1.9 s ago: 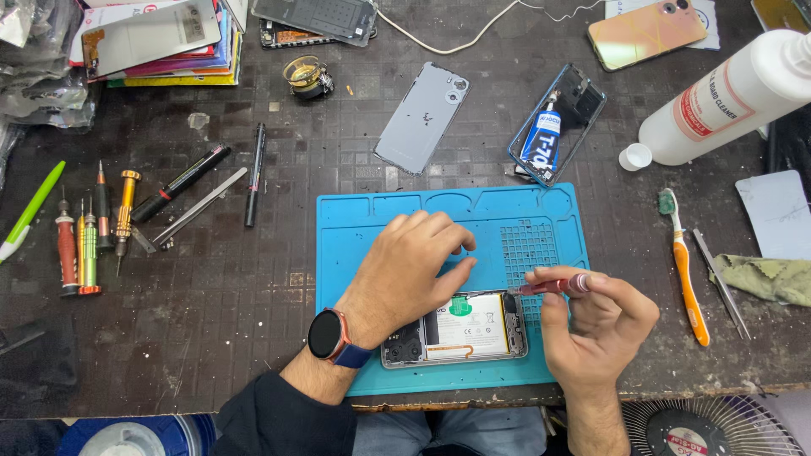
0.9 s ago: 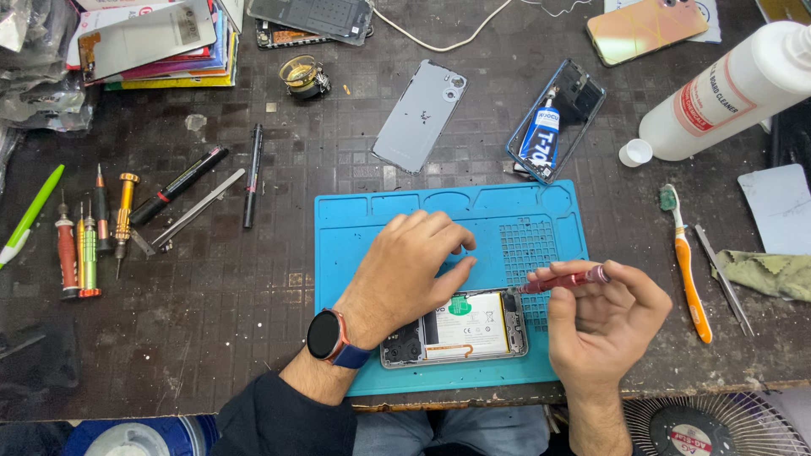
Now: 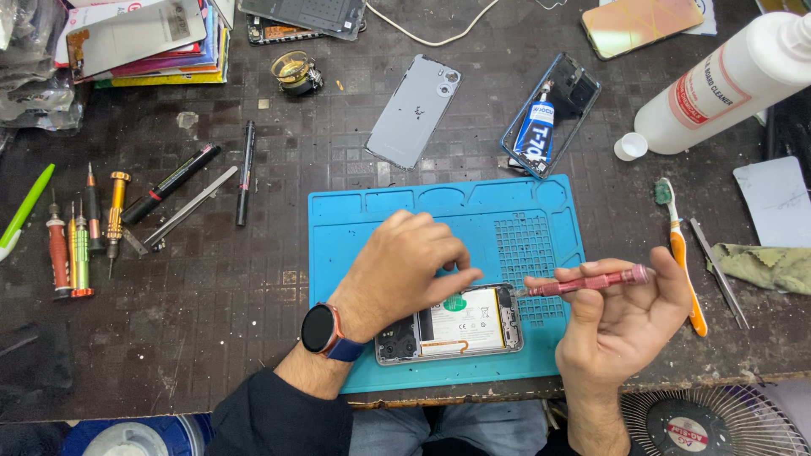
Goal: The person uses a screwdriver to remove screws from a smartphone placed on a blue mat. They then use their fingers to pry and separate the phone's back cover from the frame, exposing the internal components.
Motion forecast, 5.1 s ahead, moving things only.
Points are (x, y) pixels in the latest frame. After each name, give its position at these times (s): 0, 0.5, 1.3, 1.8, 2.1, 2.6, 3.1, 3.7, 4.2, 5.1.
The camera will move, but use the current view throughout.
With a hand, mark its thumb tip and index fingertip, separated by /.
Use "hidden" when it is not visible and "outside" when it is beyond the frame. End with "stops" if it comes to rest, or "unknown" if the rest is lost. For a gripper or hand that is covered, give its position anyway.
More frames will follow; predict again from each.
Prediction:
red precision screwdriver: (583, 284) (590, 340) (568, 347) (559, 353) (558, 355) (551, 352) (554, 351) (559, 344) (560, 346) (557, 351)
left hand: (476, 280)/(456, 271) (412, 206)/(402, 206) (423, 210)/(416, 208) (426, 212)/(418, 211) (433, 215)/(425, 214) (438, 218)/(428, 217) (440, 223)/(432, 222) (441, 224)/(433, 221) (451, 230)/(441, 229) (450, 229)/(440, 228)
right hand: (584, 284)/(648, 259) (571, 339)/(651, 317) (550, 349)/(613, 335) (542, 355)/(593, 344) (541, 351)/(588, 343) (548, 352)/(578, 333) (552, 353)/(589, 340) (558, 349)/(600, 328) (560, 350)/(598, 335) (540, 361)/(592, 348)

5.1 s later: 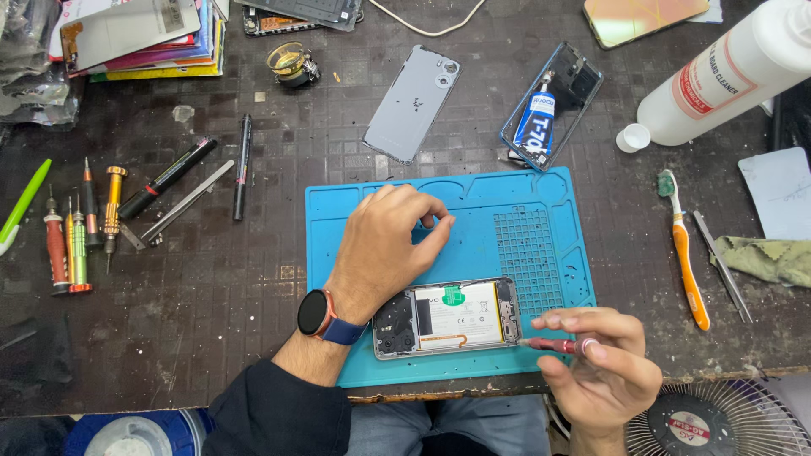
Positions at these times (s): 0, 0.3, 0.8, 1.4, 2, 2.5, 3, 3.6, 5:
red precision screwdriver: (558, 345) (559, 339) (559, 345) (561, 340) (560, 338) (557, 340) (586, 328) (586, 322) (557, 335)
left hand: (449, 223)/(439, 221) (449, 222)/(439, 221) (448, 222)/(438, 221) (449, 222)/(439, 221) (450, 223)/(439, 221) (451, 225)/(441, 223) (486, 269)/(478, 259) (504, 324)/(500, 309) (434, 226)/(437, 220)
right hand: (539, 355)/(592, 342) (558, 344)/(600, 332) (551, 354)/(599, 341) (560, 344)/(612, 335) (540, 346)/(602, 333) (538, 347)/(597, 333) (585, 333)/(653, 316) (590, 317)/(646, 316) (558, 341)/(605, 319)

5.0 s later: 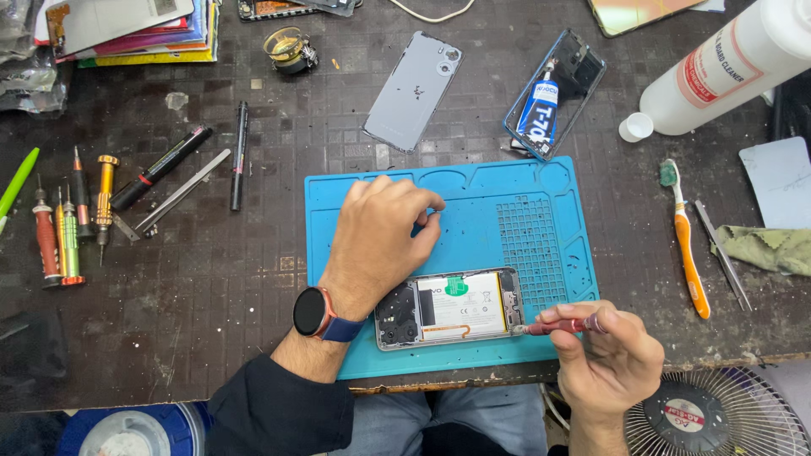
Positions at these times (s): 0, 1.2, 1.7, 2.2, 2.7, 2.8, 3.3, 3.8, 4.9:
red precision screwdriver: (559, 326) (554, 344) (551, 343) (557, 342) (552, 345) (553, 342) (552, 331) (564, 328) (542, 344)
left hand: (434, 217)/(437, 212) (444, 216)/(438, 215) (444, 216)/(438, 213) (443, 212)/(437, 212) (443, 214)/(437, 213) (442, 215)/(437, 212) (447, 217)/(441, 215) (451, 224)/(446, 219) (478, 288)/(468, 272)
right hand: (559, 332)/(606, 309) (538, 342)/(592, 347) (544, 344)/(583, 336) (553, 346)/(596, 336) (543, 346)/(578, 336) (548, 348)/(590, 337) (534, 333)/(588, 322) (548, 329)/(613, 310) (542, 349)/(576, 339)

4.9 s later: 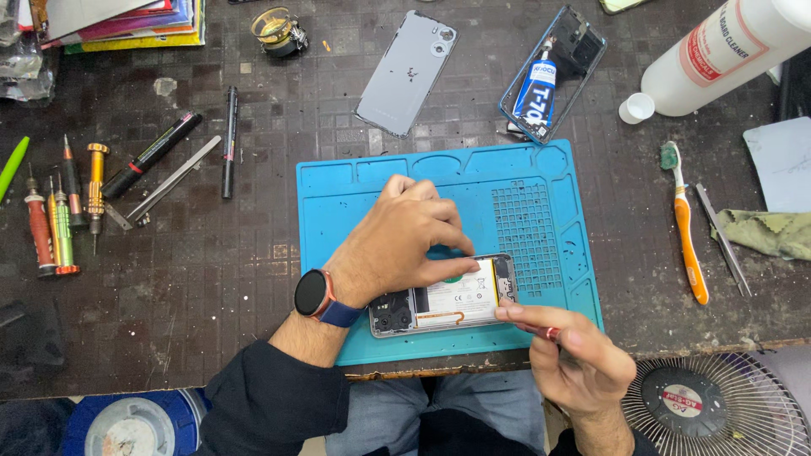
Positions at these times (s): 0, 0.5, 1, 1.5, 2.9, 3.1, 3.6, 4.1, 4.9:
red precision screwdriver: (537, 329) (550, 330) (549, 318) (560, 318) (553, 325) (547, 325) (553, 318) stops
left hand: (474, 274)/(464, 259) (476, 275)/(467, 255) (477, 273)/(468, 255) (483, 281)/(465, 255) (465, 260)/(462, 249) stops
right hand: (538, 335)/(571, 325) (544, 334)/(584, 319) (540, 320)/(588, 302) (551, 325)/(604, 309) (551, 325)/(602, 317) (536, 329)/(593, 324) (549, 319)/(603, 315) (550, 321)/(606, 314) (550, 319)/(603, 308)

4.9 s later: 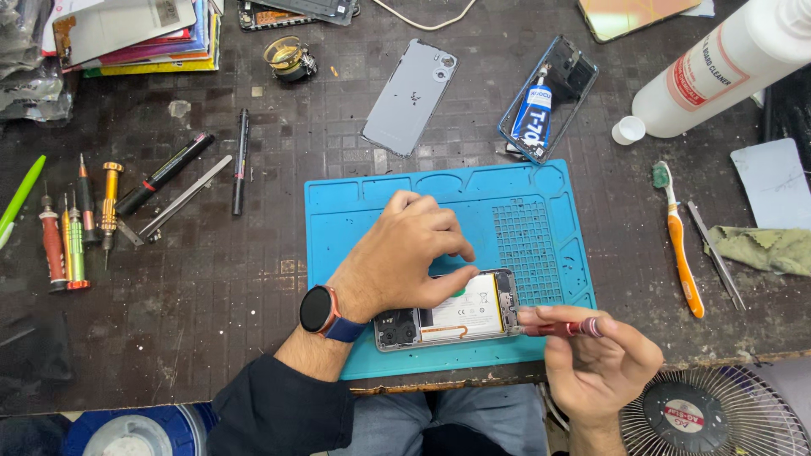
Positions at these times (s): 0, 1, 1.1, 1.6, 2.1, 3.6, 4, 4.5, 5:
red precision screwdriver: (558, 329) (559, 337) (560, 332) (558, 333) (552, 336) (596, 315) (585, 308) (579, 307) (548, 331)
left hand: (470, 277)/(465, 265) (471, 280)/(464, 266) (470, 277)/(465, 265) (469, 278)/(463, 266) (469, 278)/(464, 265) (465, 285)/(448, 275) (391, 235)/(364, 231) (360, 228)/(337, 223) (394, 232)/(385, 223)
right hand: (551, 334)/(602, 322) (547, 336)/(608, 330) (557, 335)/(613, 328) (558, 337)/(610, 325) (543, 346)/(602, 336) (597, 311)/(657, 304) (585, 303)/(642, 295) (581, 302)/(636, 291) (542, 331)/(604, 319)

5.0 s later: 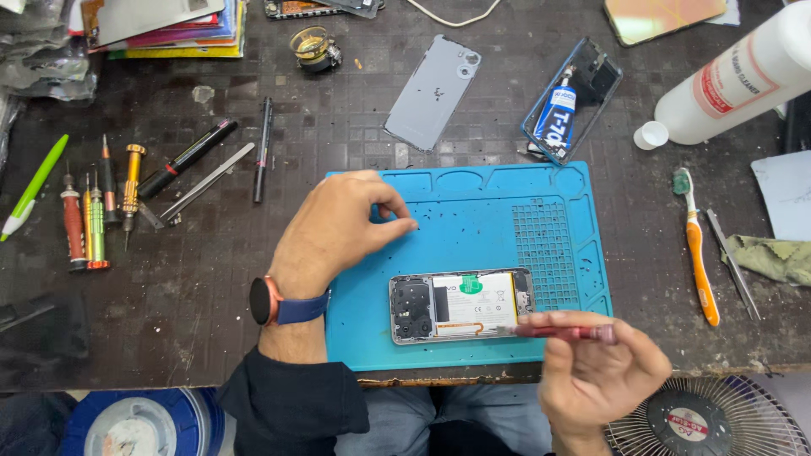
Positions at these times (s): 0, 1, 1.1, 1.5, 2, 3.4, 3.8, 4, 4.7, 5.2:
red precision screwdriver: (561, 332) (420, 342) (419, 350) (391, 344) (398, 352) (404, 344) (397, 342) (406, 352) (409, 342) (412, 347)
left hand: (410, 227)/(401, 217) (444, 268)/(435, 251) (446, 268)/(438, 253) (446, 269)/(437, 250) (447, 261)/(436, 246) (447, 254)/(431, 246) (445, 249)/(429, 244) stops
right hand: (555, 332)/(619, 322) (414, 347)/(439, 334) (406, 356)/(426, 349) (398, 376)/(392, 357) (396, 366)/(393, 358) (397, 360)/(409, 345) (400, 359)/(403, 351) (395, 376)/(418, 359) (410, 350)/(420, 341) (399, 366)/(418, 351)

